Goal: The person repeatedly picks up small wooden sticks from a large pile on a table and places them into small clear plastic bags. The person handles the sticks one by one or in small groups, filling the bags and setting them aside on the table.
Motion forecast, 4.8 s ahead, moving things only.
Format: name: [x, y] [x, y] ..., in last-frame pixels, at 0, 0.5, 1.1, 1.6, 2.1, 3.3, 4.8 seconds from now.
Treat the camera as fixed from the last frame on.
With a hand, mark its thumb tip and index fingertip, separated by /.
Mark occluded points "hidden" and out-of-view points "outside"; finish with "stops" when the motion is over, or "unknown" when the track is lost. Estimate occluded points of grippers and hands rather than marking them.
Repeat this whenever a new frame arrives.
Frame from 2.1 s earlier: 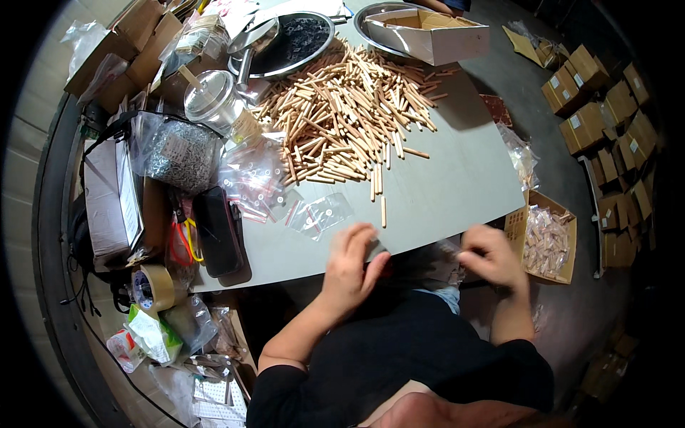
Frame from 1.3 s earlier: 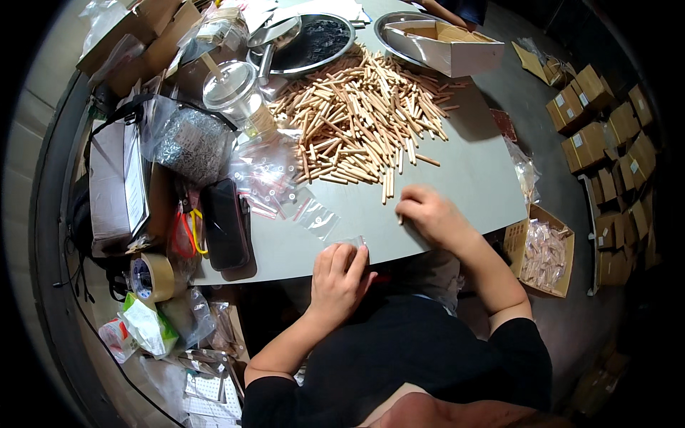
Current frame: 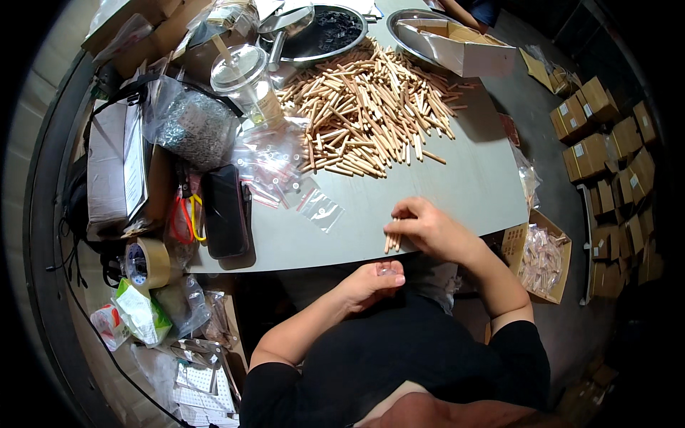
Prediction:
small clear zip bag: [386, 271] [388, 281] [404, 265] [512, 243] hidden hidden hidden
small clear zip bag: [321, 211] [321, 211] [321, 211] [320, 206] [333, 228] hidden [334, 253]
bunch of wooden sticks: [393, 240] [390, 279] [406, 265] [512, 243] hidden hidden hidden
left hand: [404, 280]/[399, 276] [409, 292]/[415, 264] [398, 270]/[398, 267] [350, 239]/[332, 210] [351, 264]/[350, 247] [324, 245]/[322, 239] [335, 237]/[326, 235]
right hand: [405, 236]/[387, 228] [405, 285]/[395, 277] [407, 275]/[410, 268] [516, 256]/[528, 257] [426, 151]/[428, 145] [414, 131]/[413, 125] [381, 195]/[387, 153]

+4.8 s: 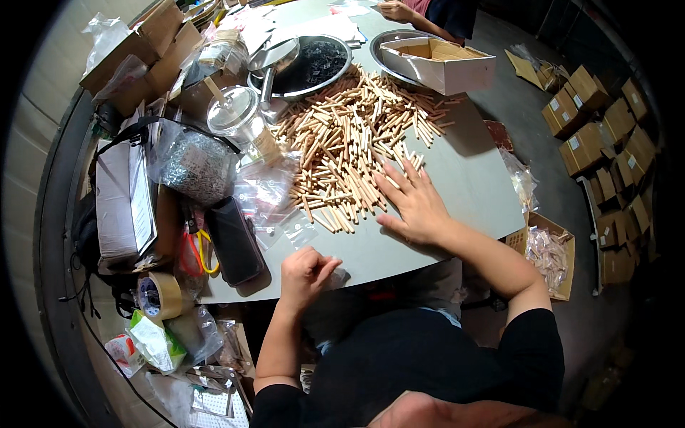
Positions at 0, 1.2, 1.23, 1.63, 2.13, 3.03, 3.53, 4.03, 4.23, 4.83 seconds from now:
small clear zip bag: [337, 277] [387, 271] [385, 266] [383, 265] [384, 279] [386, 305] [413, 287] [407, 292] [408, 291] [414, 285]
bunch of wooden sticks: hidden hidden hidden [408, 228] [408, 228] [417, 240] [417, 256] [407, 291] [407, 292] [413, 285]
left hand: [336, 262]/[328, 261] [393, 268]/[385, 261] [389, 260]/[381, 254] [382, 260]/[373, 251] [377, 263]/[371, 256] [405, 314]/[394, 307] [424, 296]/[418, 293] [427, 303]/[431, 289] [423, 305]/[420, 281] [399, 285]/[398, 282]
right hand: [378, 218]/[380, 177] [388, 190]/[392, 185] [389, 190]/[393, 186] [500, 164]/[504, 162] [419, 255]/[417, 246] [417, 250]/[420, 231] [428, 258]/[418, 248] [423, 298]/[410, 289] [420, 300]/[421, 291] [424, 290]/[430, 283]

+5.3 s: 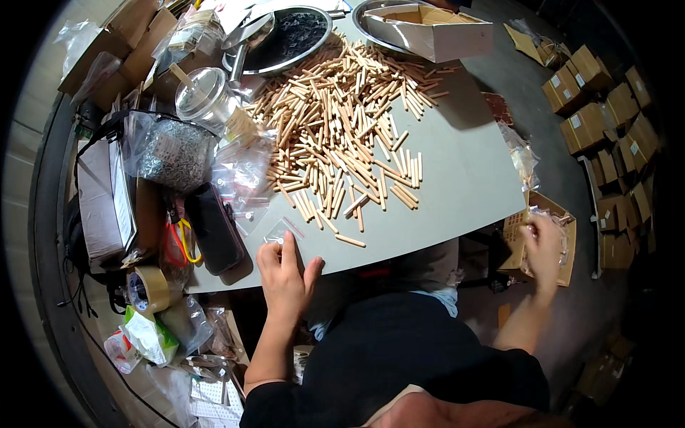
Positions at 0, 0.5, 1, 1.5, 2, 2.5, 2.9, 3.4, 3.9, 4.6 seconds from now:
small clear zip bag: [283, 234] [322, 278] [358, 296] [394, 268] [390, 284] [387, 275] [386, 272] [540, 221] hidden hidden
small clear zip bag: hidden hidden hidden hidden hidden hidden [246, 220] [247, 214] [283, 231] [346, 302]
bunch of wooden sticks: [404, 196] [402, 195] [403, 204] [398, 250] [390, 283] [387, 275] [387, 272] [540, 221] hidden hidden
bunch of wooden sticks: [413, 168] [413, 168] [413, 168] [413, 168] [413, 168] [413, 168] [413, 168] [413, 168] [413, 169] [407, 215]
left hand: [316, 262]/[286, 235] [326, 285]/[328, 280] [364, 302]/[366, 295] [409, 275]/[405, 276] [413, 297]/[421, 267] [397, 282]/[393, 263] [383, 275]/[381, 273] [289, 241]/[253, 220] [317, 278]/[296, 249] [361, 305]/[356, 303]
right hand: [522, 231]/[526, 225] [405, 211]/[408, 188] [409, 219]/[413, 198] [407, 245]/[395, 238] [408, 289]/[396, 281] [403, 284]/[408, 277] [398, 279]/[403, 270] [542, 232]/[547, 233] [439, 175]/[423, 160] [417, 214]/[408, 204]

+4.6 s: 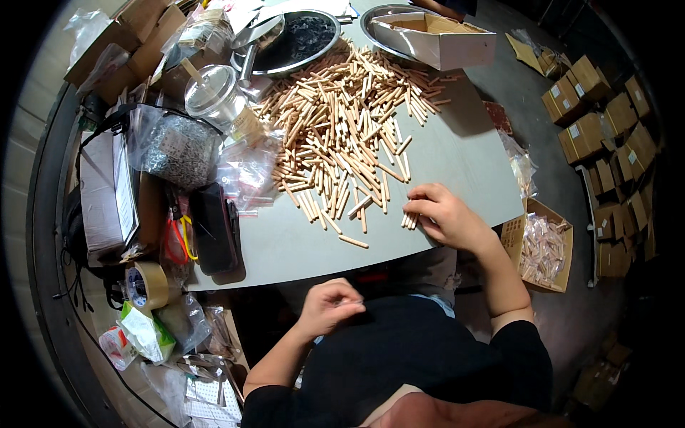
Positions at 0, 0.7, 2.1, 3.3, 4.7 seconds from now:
small clear zip bag: [349, 302] [395, 272] [482, 242] hidden hidden
small clear zip bag: hidden hidden hidden [310, 269] [393, 280]
bunch of wooden sticks: [410, 218] [395, 266] [481, 242] hidden hidden
bunch of wooden sticks: [400, 166] [400, 166] [400, 166] [396, 183] [391, 280]
left hand: [362, 306]/[357, 304] [408, 280]/[408, 276] [301, 218]/[262, 190] [314, 277]/[314, 275] [409, 291]/[415, 274]
right hand: [419, 217]/[411, 208] [407, 265]/[394, 258] [494, 251]/[501, 249] [407, 197]/[405, 193] [410, 283]/[399, 274]

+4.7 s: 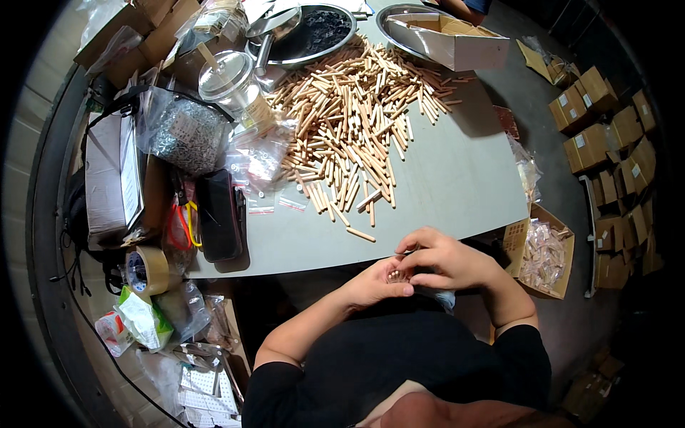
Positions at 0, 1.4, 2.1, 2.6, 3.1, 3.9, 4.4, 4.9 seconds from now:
small clear zip bag: [291, 205] [305, 236] [347, 290] [356, 291] [404, 264] [413, 268] [401, 264] [390, 260]
bunch of wooden sticks: hidden [386, 192] [421, 197] [421, 202] [419, 199] [412, 267] [401, 264] [390, 259]
left hand: [413, 288]/[419, 271] [319, 272]/[324, 251] [354, 294]/[351, 287] [370, 301]/[365, 294] [416, 274]/[423, 251] [428, 279]/[435, 267] [397, 268]/[397, 259] [386, 263]/[385, 257]
right hand: [414, 279]/[404, 269] [477, 216]/[470, 201] [428, 219]/[429, 199] [433, 219]/[441, 184] [429, 207]/[427, 189] [425, 277]/[414, 266] [404, 274]/[409, 265] [396, 263]/[401, 257]

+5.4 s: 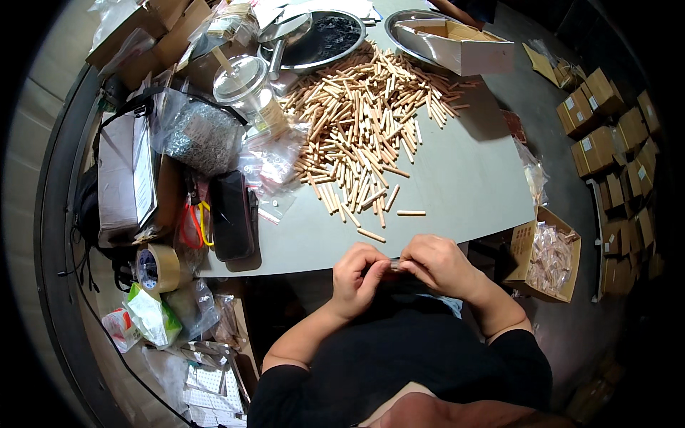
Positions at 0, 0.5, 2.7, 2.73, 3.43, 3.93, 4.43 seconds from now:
small clear zip bag: [394, 264] [560, 241] hidden hidden hidden hidden hidden
small clear zip bag: [274, 208] [277, 208] [381, 281] [385, 280] [402, 279] [404, 267] [419, 273]
bunch of wooden sticks: [394, 264] [560, 241] hidden hidden hidden hidden hidden
bunch of wooden sticks: hidden [390, 202] [410, 212] [411, 215] [403, 278] [404, 268] [417, 274]
left hand: [386, 262]/[383, 264] [314, 251]/[286, 223] [402, 292]/[394, 288] [405, 291]/[398, 288] [417, 296]/[424, 278] [402, 274]/[398, 268] [413, 277]/[412, 274]
right hand: [402, 267]/[407, 261] [559, 246]/[560, 242] [418, 217]/[416, 205] [421, 219]/[418, 204] [418, 282]/[403, 274] [410, 275]/[412, 268] [423, 282]/[430, 275]

